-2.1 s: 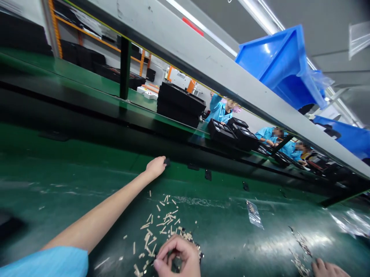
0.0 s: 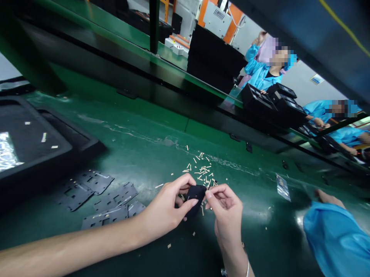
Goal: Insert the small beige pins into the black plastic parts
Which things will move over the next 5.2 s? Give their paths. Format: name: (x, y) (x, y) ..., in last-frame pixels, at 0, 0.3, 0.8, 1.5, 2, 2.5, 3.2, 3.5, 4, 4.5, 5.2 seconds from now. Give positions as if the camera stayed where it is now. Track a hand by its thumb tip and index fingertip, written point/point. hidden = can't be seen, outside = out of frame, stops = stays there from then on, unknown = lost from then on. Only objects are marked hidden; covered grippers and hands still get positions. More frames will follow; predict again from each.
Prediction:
black plastic plate: (195, 199) (195, 199) (201, 208) (196, 199) (195, 198) (187, 163) (191, 128) stops
small beige-backed pin: (206, 190) (206, 190) (209, 199) (204, 197) (204, 194) hidden hidden hidden hidden hidden hidden
left hand: (198, 199)/(195, 196) (199, 200)/(196, 196) (204, 208)/(197, 196) (193, 203)/(211, 182) (190, 201)/(209, 181) (189, 161)/(193, 162) (186, 150)/(187, 150) (196, 188)/(192, 200) (192, 190)/(189, 203) (190, 189)/(194, 198) (190, 189)/(191, 199)
right hand: (207, 192)/(209, 195) (207, 191)/(209, 195) (209, 197)/(211, 199) (202, 205)/(204, 205) (204, 199)/(204, 204) (210, 183)/(209, 187) (195, 202)/(192, 203) (202, 190)/(200, 191) (199, 196)/(193, 193) (200, 192)/(199, 193) (206, 189)/(202, 189)

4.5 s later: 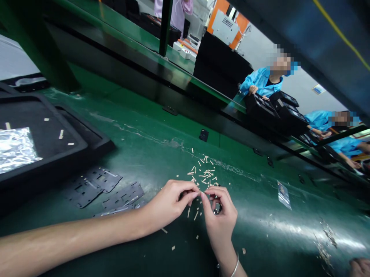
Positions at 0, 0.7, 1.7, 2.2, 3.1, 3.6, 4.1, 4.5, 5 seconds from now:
black plastic plate: (124, 198) (124, 198) (124, 198) (124, 198) (138, 188) (151, 175) (195, 193) (197, 202) (196, 203)
small beige-backed pin: (200, 192) (200, 192) (196, 193) (201, 202) (200, 202) (195, 202) (213, 197) (210, 194) (209, 196)
left hand: (197, 193)/(200, 202) (196, 192)/(196, 202) (191, 193)/(195, 201) (201, 199)/(195, 209) (148, 184)/(160, 177) (156, 174)/(150, 176) (204, 194)/(199, 197) (205, 205)/(200, 205) (199, 206)/(188, 211)
right hand: (206, 196)/(204, 197) (211, 193)/(208, 193) (201, 199)/(197, 197) (206, 200)/(203, 198) (203, 202)/(203, 206) (197, 201)/(197, 205) (212, 200)/(212, 204) (211, 196)/(212, 200) (209, 199)/(210, 203)

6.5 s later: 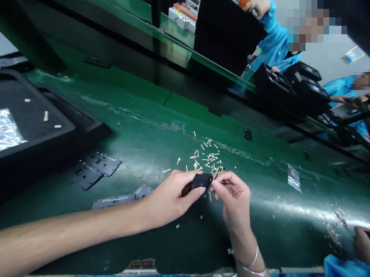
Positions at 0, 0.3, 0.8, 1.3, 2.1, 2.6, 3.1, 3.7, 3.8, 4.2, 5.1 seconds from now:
black plastic plate: (199, 184) (198, 183) (198, 184) (201, 186) (212, 186) (207, 181) (207, 181) (198, 119) (199, 102) stops
left hand: (204, 188)/(202, 197) (203, 188)/(199, 197) (203, 187)/(203, 195) (206, 188)/(206, 195) (211, 199)/(213, 172) (202, 186)/(216, 170) (202, 188)/(215, 170) (194, 118)/(194, 121) (193, 104)/(193, 106) (186, 119)/(187, 117) (199, 181)/(196, 185)
right hand: (213, 182)/(215, 184) (212, 181)/(214, 183) (213, 180)/(214, 183) (214, 180)/(215, 181) (214, 187)/(216, 190) (212, 190)/(214, 190) (211, 187)/(213, 190) (216, 171)/(215, 176) (217, 171)/(216, 176) (224, 172)/(222, 174) (203, 178)/(201, 177)

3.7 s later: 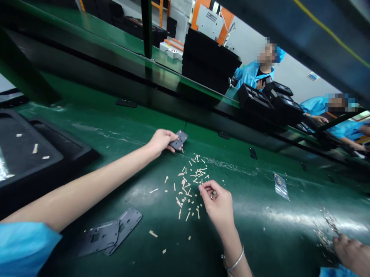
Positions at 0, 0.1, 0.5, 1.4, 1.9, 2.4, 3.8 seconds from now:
black plastic plate: (178, 141) (180, 125) (177, 129) stops
left hand: (180, 137)/(180, 139) (179, 124)/(179, 125) (172, 139)/(173, 136) (184, 199)/(182, 203) (183, 196)/(185, 196) (182, 195)/(185, 201) (183, 197)/(183, 205)
right hand: (202, 187)/(201, 191) (203, 186)/(202, 191) (211, 186)/(209, 189) (188, 195)/(187, 194) (190, 195)/(189, 197) (190, 195)/(187, 197) (195, 194)/(191, 194)

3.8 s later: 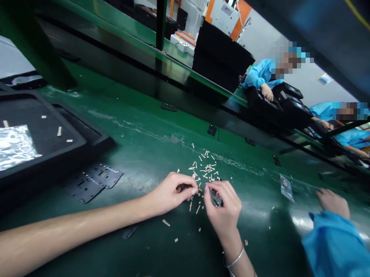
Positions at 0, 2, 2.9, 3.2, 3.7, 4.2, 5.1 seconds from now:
black plastic plate: hidden (153, 190) (205, 195) (206, 196) (207, 198) (209, 197) (206, 193)
small beige-backed pin: (199, 189) (207, 191) (211, 190) (211, 188) (212, 188) (214, 186) (208, 192)
left hand: (197, 190)/(197, 198) (157, 190)/(155, 193) (203, 201)/(199, 195) (204, 200)/(199, 194) (204, 202)/(201, 193) (208, 200)/(202, 191) (198, 198)/(208, 179)
right hand: (209, 189)/(205, 188) (209, 192)/(210, 197) (212, 190)/(214, 195) (212, 190)/(213, 192) (212, 189)/(213, 193) (218, 187)/(216, 186) (208, 198)/(209, 199)

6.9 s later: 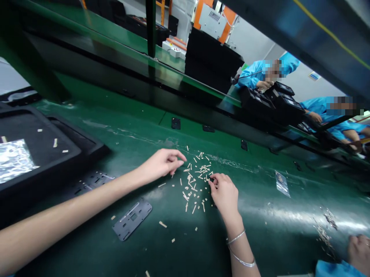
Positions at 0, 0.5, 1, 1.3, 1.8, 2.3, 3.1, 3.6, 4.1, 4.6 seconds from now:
small beige-backed pin: hidden (210, 181) (194, 190) (187, 190) (192, 189) (192, 186) stops
left hand: (185, 162)/(187, 163) (187, 175)/(191, 178) (193, 188)/(188, 189) (193, 183)/(186, 191) (192, 188)/(190, 188) (195, 187)/(193, 192) (194, 185)/(197, 191) (190, 187)/(197, 191) (186, 188)/(194, 189) (184, 186)/(192, 184)
right hand: (213, 181)/(211, 180) (213, 181)/(211, 184) (196, 190)/(195, 191) (188, 190)/(188, 192) (194, 191)/(192, 195) (194, 187)/(193, 189) (198, 190)/(193, 186) (198, 189)/(195, 187) (197, 188)/(193, 188) (196, 189)/(192, 189)

